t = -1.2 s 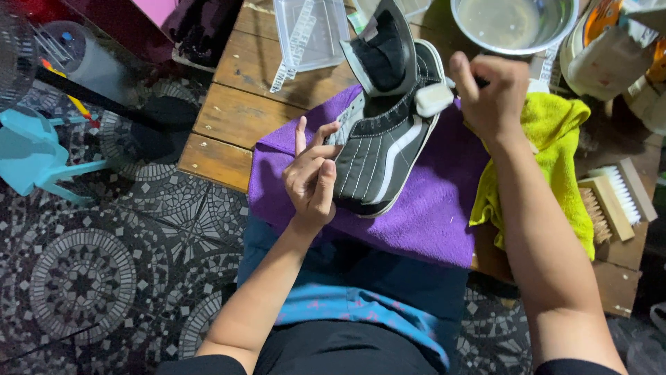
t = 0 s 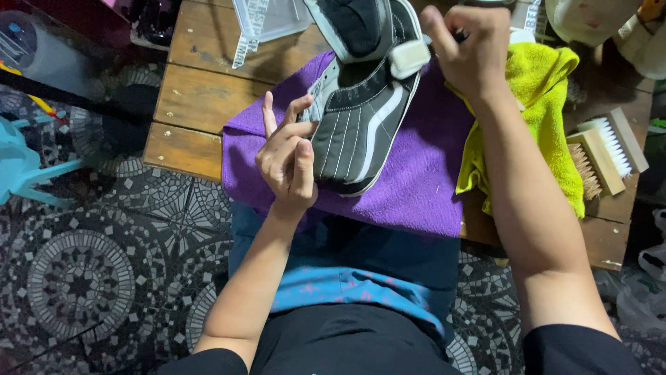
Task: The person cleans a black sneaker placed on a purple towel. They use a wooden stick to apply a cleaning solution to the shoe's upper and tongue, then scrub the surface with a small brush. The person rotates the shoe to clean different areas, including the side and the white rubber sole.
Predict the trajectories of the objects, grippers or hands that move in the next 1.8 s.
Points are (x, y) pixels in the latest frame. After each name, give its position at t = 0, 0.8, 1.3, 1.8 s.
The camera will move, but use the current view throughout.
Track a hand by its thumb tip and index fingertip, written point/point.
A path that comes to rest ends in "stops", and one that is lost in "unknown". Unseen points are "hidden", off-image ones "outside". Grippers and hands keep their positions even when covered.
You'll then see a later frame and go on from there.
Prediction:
small white-headed scrub brush: (411, 57) (414, 55) (420, 63) (434, 29)
right hand: (424, 9)/(452, 47) (431, 1)/(449, 40) (442, 9)/(470, 51) outside/(502, 26)

